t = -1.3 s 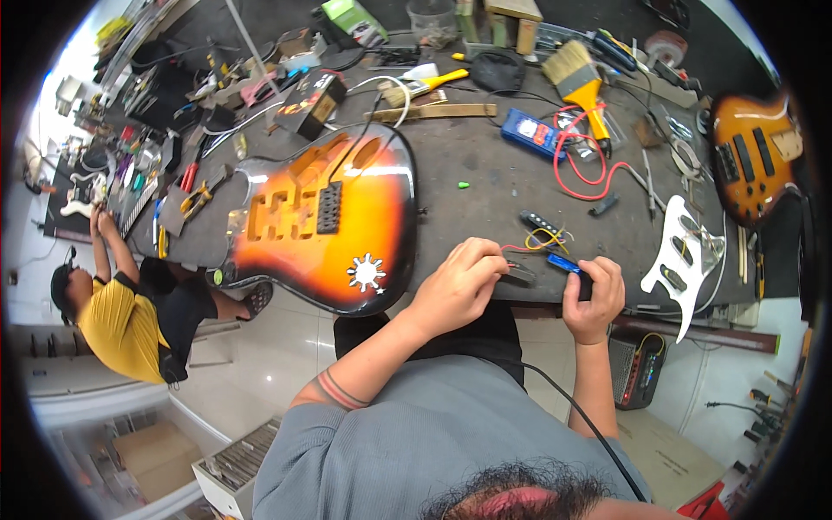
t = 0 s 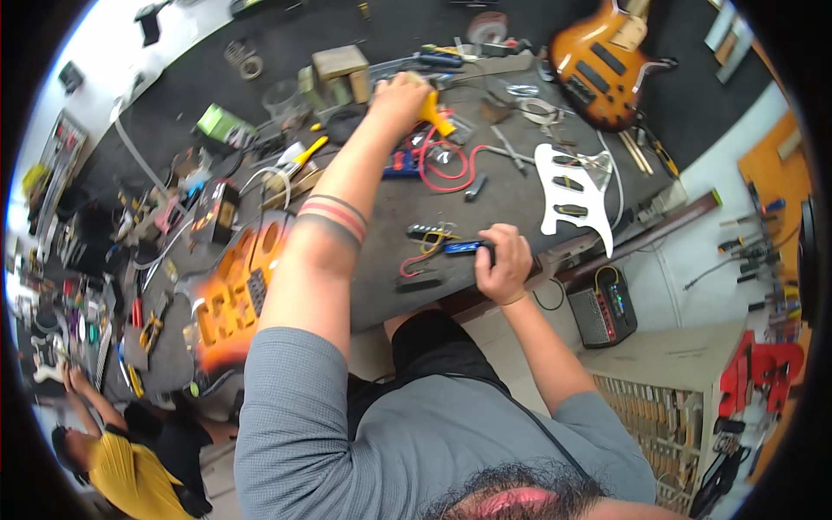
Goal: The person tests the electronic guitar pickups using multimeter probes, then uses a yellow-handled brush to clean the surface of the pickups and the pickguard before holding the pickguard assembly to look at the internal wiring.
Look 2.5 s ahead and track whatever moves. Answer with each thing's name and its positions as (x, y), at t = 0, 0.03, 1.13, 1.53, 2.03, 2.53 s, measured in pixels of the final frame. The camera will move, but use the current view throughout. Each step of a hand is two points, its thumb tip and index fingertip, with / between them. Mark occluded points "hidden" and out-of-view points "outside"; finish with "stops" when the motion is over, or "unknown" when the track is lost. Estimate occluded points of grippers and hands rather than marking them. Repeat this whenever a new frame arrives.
yellow-handled paint brush: (428, 107) (420, 108) (193, 143) (274, 321) (168, 351) (197, 364)
left hand: (413, 109)/(427, 91) (409, 108)/(426, 85) (230, 163)/(191, 134) (295, 316)/(267, 300) (183, 345)/(168, 334) (207, 352)/(200, 349)
right hand: (485, 248)/(487, 232) (485, 248)/(486, 233) (500, 235)/(502, 218) (404, 288)/(393, 280) (367, 307)/(347, 298) (351, 305)/(333, 294)

